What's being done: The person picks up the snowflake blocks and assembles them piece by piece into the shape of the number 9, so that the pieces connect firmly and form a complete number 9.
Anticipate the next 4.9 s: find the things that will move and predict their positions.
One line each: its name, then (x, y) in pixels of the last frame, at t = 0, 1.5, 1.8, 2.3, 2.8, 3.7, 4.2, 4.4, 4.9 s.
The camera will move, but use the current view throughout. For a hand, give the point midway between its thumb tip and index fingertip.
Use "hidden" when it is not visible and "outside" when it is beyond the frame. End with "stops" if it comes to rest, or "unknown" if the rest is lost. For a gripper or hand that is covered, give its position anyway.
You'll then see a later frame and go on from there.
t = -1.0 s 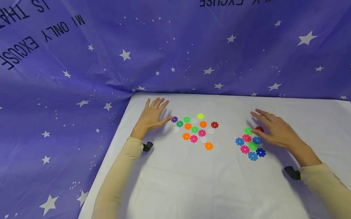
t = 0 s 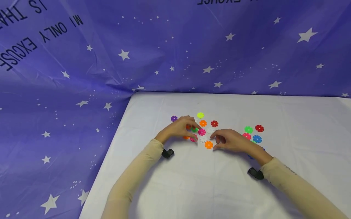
white snowflake block: (203, 139) (201, 134) (202, 128) (210, 118) (210, 118) (211, 119) (211, 119) (206, 115) (205, 113)
orange snowflake block: (209, 145) (212, 144) (218, 134) (221, 118) (219, 119) (218, 120) (217, 119) (214, 116) (211, 114)
left hand: (198, 135) (201, 136) (202, 130) (210, 120) (210, 119) (213, 121) (213, 121) (209, 117) (206, 115)
right hand: (212, 145) (211, 145) (216, 136) (219, 120) (217, 121) (217, 122) (216, 120) (216, 118) (215, 126)

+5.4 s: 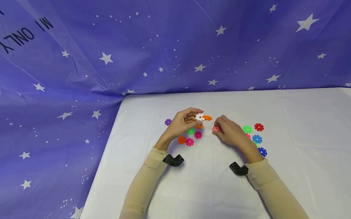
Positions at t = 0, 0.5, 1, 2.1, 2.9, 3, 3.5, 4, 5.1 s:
white snowflake block: (200, 117) (198, 117) (199, 117) hidden (189, 119) (189, 119) (190, 121) (190, 123) (191, 126)
orange snowflake block: (207, 117) (205, 116) (206, 116) (208, 119) (198, 118) (198, 118) (197, 119) (196, 123) (198, 124)
red snowflake block: (216, 129) (215, 120) (214, 119) (213, 119) (205, 117) (205, 117) (203, 118) (202, 122) (204, 121)
white snowflake block: (208, 133) (208, 133) (208, 133) (208, 133) (208, 133) (208, 133) (210, 134) (216, 121) (212, 121)
right hand: (214, 131) (215, 120) (214, 118) (211, 118) (207, 129) (206, 133) (208, 136) (213, 124) (211, 123)

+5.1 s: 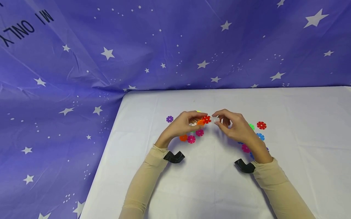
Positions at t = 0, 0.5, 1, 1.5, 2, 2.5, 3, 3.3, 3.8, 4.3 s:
white snowflake block: (193, 123) hidden hidden hidden (186, 120) (188, 120) hidden hidden hidden hidden
orange snowflake block: (200, 122) (200, 120) (200, 121) (189, 118) (193, 121) (195, 122) (190, 118) (190, 118) (194, 121) (195, 122)
red snowflake block: (206, 119) (206, 119) (205, 119) (195, 115) (196, 119) (198, 119) (196, 116) (196, 116) (198, 119) (199, 119)
white snowflake block: (215, 119) (214, 120) (213, 119) (202, 116) (203, 120) (204, 120) (202, 115) (201, 115) (205, 119) (205, 119)
pink snowflake block: (200, 132) (200, 132) (200, 132) (200, 132) (200, 134) (205, 135) (211, 132) (215, 127) (213, 121) (214, 121)
left hand: (204, 122) (205, 121) (206, 121) (196, 118) (198, 121) (200, 123) (198, 118) (198, 118) (201, 121) (202, 122)
right hand: (214, 121) (213, 122) (212, 123) (208, 122) (200, 138) (203, 139) (208, 135) (216, 124) (217, 120) (215, 117)

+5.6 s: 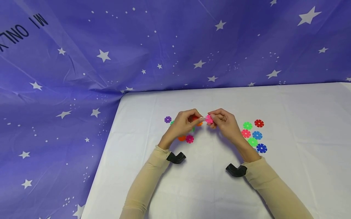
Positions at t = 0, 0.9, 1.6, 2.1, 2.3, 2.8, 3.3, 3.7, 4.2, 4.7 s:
white snowflake block: hidden (179, 133) (184, 137) (186, 137) (187, 138) (189, 139) (189, 138) (191, 137) (195, 133) (194, 134)
orange snowflake block: hidden (181, 128) (186, 130) (188, 131) (189, 132) (190, 133) (190, 132) (192, 131) (197, 126) (196, 127)
red snowflake block: (196, 119) (183, 120) (188, 122) (189, 122) (190, 122) (192, 122) (192, 122) (193, 122) (199, 120) (198, 121)
white snowflake block: (202, 118) (189, 117) (193, 119) (195, 119) (195, 120) (197, 120) (197, 118) (197, 118) (204, 116) (203, 117)
pink snowflake block: (210, 119) (197, 117) (201, 119) (202, 119) (203, 119) (204, 120) (203, 118) (205, 117) (210, 113) (209, 114)
orange snowflake block: (200, 124) (201, 123) (212, 120) (210, 120) (210, 120) (210, 120) (210, 119) (212, 117) (217, 113) (216, 114)
left hand: (202, 120) (194, 117) (199, 120) (200, 120) (201, 121) (204, 121) (203, 119) (203, 118) (179, 113) (181, 119)
right hand: (210, 115) (201, 126) (212, 120) (211, 121) (211, 122) (212, 122) (210, 119) (212, 119) (218, 115) (217, 116)

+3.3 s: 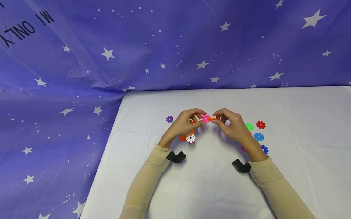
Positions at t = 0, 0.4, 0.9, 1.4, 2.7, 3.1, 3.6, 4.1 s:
white snowflake block: (191, 138) (193, 137) (197, 133) (196, 134) (193, 137) (181, 133) (172, 130) (182, 136)
orange snowflake block: (192, 132) (194, 131) (199, 126) (198, 127) (195, 130) (184, 128) (174, 124) (182, 129)
red snowflake block: (194, 122) (196, 122) (201, 120) (200, 121) (197, 124) (186, 120) (174, 115) (182, 125)
white snowflake block: (199, 119) (200, 118) (206, 116) (205, 118) (202, 120) (192, 117) (179, 112) (184, 116)
pink snowflake block: (206, 119) (207, 117) (213, 114) (211, 114) (208, 117) (198, 116) (186, 110) (189, 114)
orange snowflake block: (213, 119) (215, 117) (220, 114) (219, 114) (215, 117) (205, 117) (193, 111) (197, 113)
light green snowflake block: hidden hidden (183, 118) (183, 118) (198, 132) (198, 132) (197, 132) (207, 132)
left hand: (205, 120) (205, 118) (181, 113) (183, 119) (199, 116) (197, 117) (185, 111) (192, 114)
right hand: (213, 120) (215, 120) (221, 116) (219, 117) (215, 120) (210, 122) (195, 134) (204, 134)

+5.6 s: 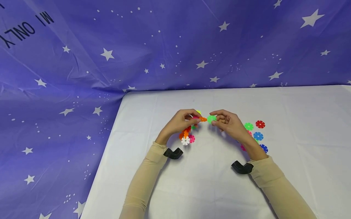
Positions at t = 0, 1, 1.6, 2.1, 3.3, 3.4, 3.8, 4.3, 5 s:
white snowflake block: (185, 141) (187, 141) (186, 138) (175, 135) (178, 140) (180, 140) (184, 142) stops
orange snowflake block: (186, 134) (187, 135) (187, 132) (176, 128) (179, 134) (181, 134) (184, 135) stops
red snowflake block: (188, 129) hidden hidden (178, 125) hidden hidden (185, 131) stops
white snowflake block: hidden hidden (191, 118) (181, 114) hidden hidden hidden hidden hidden
pink snowflake block: (196, 119) hidden (198, 118) (188, 113) (191, 120) stops
orange snowflake block: (203, 119) (205, 121) (205, 118) (195, 113) (196, 119) stops
light green snowflake block: (212, 119) (211, 121) (211, 119) (201, 115) (203, 118) stops
white snowflake block: (195, 122) (195, 122) (195, 122) (195, 122) (214, 120) (215, 120) (213, 119) stops
left hand: (200, 121) (202, 123) (199, 120) (190, 116) (195, 120) (196, 120) (199, 119) stops

